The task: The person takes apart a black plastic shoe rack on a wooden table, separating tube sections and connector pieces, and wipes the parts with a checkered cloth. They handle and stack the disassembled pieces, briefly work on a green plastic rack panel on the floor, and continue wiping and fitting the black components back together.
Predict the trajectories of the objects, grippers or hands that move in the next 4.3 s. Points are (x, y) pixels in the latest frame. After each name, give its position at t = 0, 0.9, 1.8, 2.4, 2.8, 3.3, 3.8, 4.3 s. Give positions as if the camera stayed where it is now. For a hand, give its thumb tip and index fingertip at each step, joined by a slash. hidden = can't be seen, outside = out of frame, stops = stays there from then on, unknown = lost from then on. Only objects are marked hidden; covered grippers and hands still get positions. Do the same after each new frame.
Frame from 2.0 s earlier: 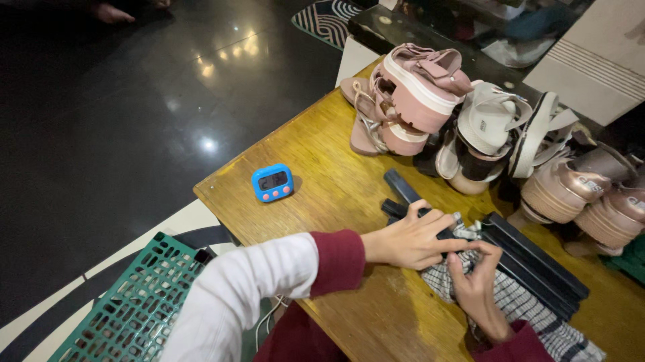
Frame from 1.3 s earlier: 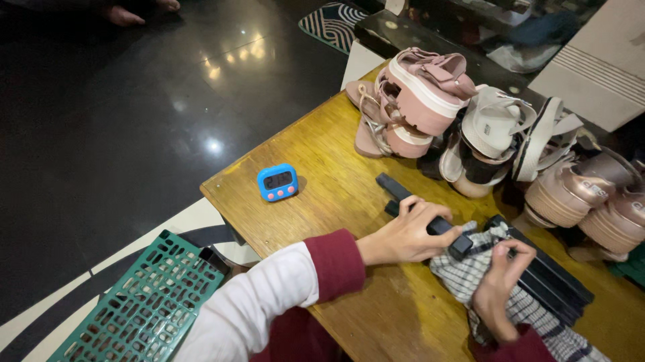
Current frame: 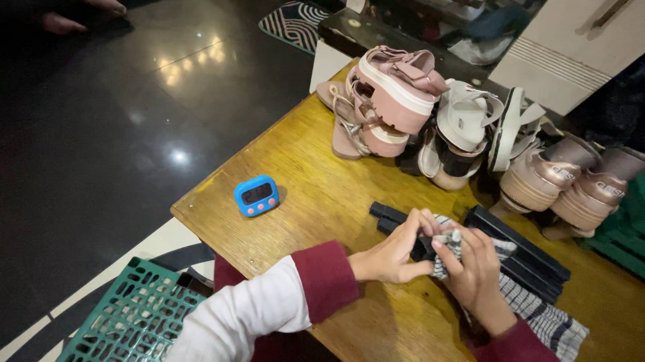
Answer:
black square plastic tube: (423, 246) (425, 209) (408, 217) (405, 213) (415, 219) (271, 233) (104, 285) (76, 283)
black and white checkered cloth: (507, 285) (503, 285) (504, 290) (498, 291) (489, 281) (425, 267) stops
left hand: (437, 266)/(428, 232) (392, 185)/(396, 177) (426, 249)/(437, 225) (423, 247)/(431, 225) (418, 255)/(440, 240) (299, 257)/(319, 247) (83, 302)/(18, 286) (78, 301)/(46, 284)
right hand: (439, 255)/(438, 241) (462, 250)/(470, 217) (456, 262)/(462, 244) (455, 252)/(454, 242) (447, 232)/(479, 205) (328, 261)/(318, 235) (175, 293)/(155, 271) (81, 301)/(65, 275)

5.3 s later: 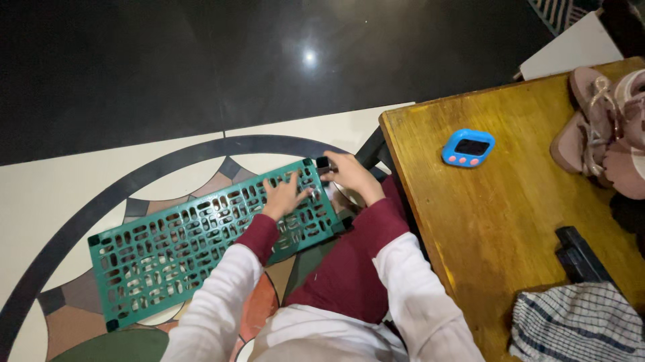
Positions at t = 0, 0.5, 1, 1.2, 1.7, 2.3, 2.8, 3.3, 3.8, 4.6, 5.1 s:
black square plastic tube: (322, 167) (313, 155) (310, 148) (314, 149) hidden hidden hidden (329, 148) (331, 145) (333, 145) hidden
left hand: (311, 189)/(297, 171) (310, 162)/(310, 136) (313, 153)/(308, 132) (316, 153)/(311, 132) (310, 149)/(307, 130) (309, 145)/(306, 129) (319, 147)/(316, 129) (327, 152)/(325, 137) (332, 160)/(334, 143) (334, 163)/(337, 144) (373, 154)/(388, 123)
right hand: (321, 175)/(323, 154) (316, 159)/(311, 143) (312, 155)/(309, 139) (316, 155)/(314, 140) (317, 155)/(314, 128) (315, 152)/(314, 125) (319, 153)/(321, 132) (332, 157)/(333, 134) (336, 164)/(336, 146) (340, 169)/(338, 148) (376, 160)/(390, 124)

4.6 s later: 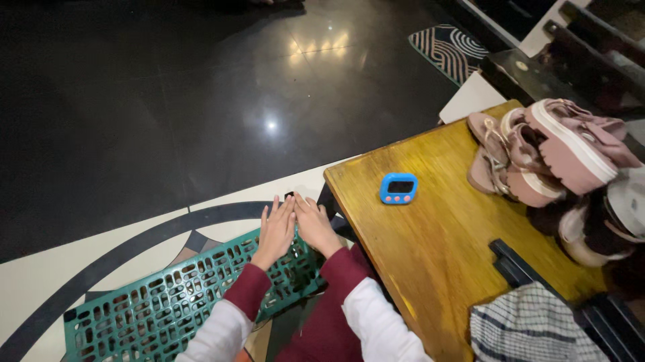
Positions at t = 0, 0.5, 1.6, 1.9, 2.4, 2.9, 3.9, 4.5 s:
black square plastic tube: (289, 198) hidden hidden hidden (293, 211) stops
black square plastic tube: (511, 277) (511, 277) (511, 277) (511, 277) (517, 299) (523, 292) (518, 280) (531, 267)
left hand: (293, 215)/(292, 197) (321, 204)/(329, 175) (602, 338)/(618, 313) (578, 334)/(586, 321) (521, 322)/(558, 297) (524, 311)/(561, 288) (522, 303)/(553, 286) (540, 288)/(564, 268)
right hand: (299, 219)/(294, 199) (327, 208)/(332, 175) outside outside (621, 361)/outside (544, 326)/(565, 305) (552, 319)/(569, 302) (493, 358)/(505, 325)

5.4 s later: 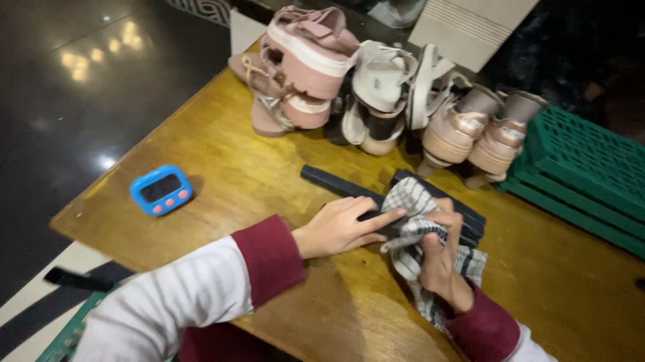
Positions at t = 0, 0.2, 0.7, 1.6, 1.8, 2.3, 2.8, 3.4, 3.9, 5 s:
black square plastic tube: (373, 223) (376, 218) (362, 204) (359, 219) (350, 217) (347, 212) (349, 208) (364, 205) (365, 202) (433, 236)
black and white checkered cloth: (423, 243) (428, 247) (421, 269) (433, 270) (429, 269) (431, 275) (422, 271) (424, 258) (445, 243) (425, 256)
left hand: (382, 241)/(403, 209) (378, 237)/(401, 210) (363, 219)/(398, 224) (368, 248)/(397, 236) (358, 245)/(378, 231) (360, 239)/(377, 216) (368, 229)/(373, 206) (383, 233)/(395, 203) (383, 231)/(397, 203) (386, 262)/(388, 239)
right hand: (431, 236)/(425, 220) (438, 235)/(428, 217) (400, 251)/(406, 232) (404, 263)/(395, 210) (397, 266)/(381, 213) (396, 260)/(388, 235) (401, 251)/(386, 221) (414, 226)/(413, 208) (451, 207)/(464, 189) (412, 245)/(470, 230)

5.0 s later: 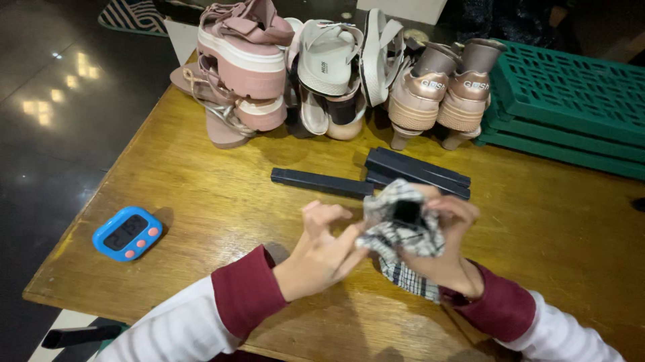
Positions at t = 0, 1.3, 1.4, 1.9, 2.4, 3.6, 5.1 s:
black square plastic tube: (405, 214) (338, 215) (333, 212) (328, 198) (328, 198) (351, 224) (313, 215)
black and white checkered cloth: (405, 233) (396, 233) (396, 233) (413, 227) (416, 239) (418, 238) (413, 232)
left hand: (365, 251)/(362, 228) (329, 211)/(350, 208) (334, 209)/(345, 202) (318, 194)/(333, 177) (320, 198)/(341, 174) (344, 230)/(358, 231) (339, 225)/(340, 206)
right hand: (389, 226)/(440, 200) (353, 254)/(348, 206) (353, 256)/(351, 204) (363, 223)/(353, 197) (366, 243)/(363, 190) (368, 242)/(377, 223) (369, 230)/(378, 218)

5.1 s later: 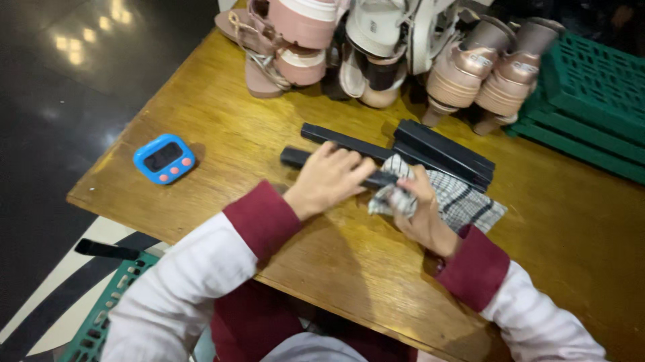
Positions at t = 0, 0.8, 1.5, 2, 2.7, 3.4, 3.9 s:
left hand: (363, 183)/(368, 164) (368, 204)/(364, 174) (368, 203)/(364, 175) (368, 202)/(363, 174) stops
right hand: (391, 193)/(404, 180) (395, 196)/(385, 180) stops

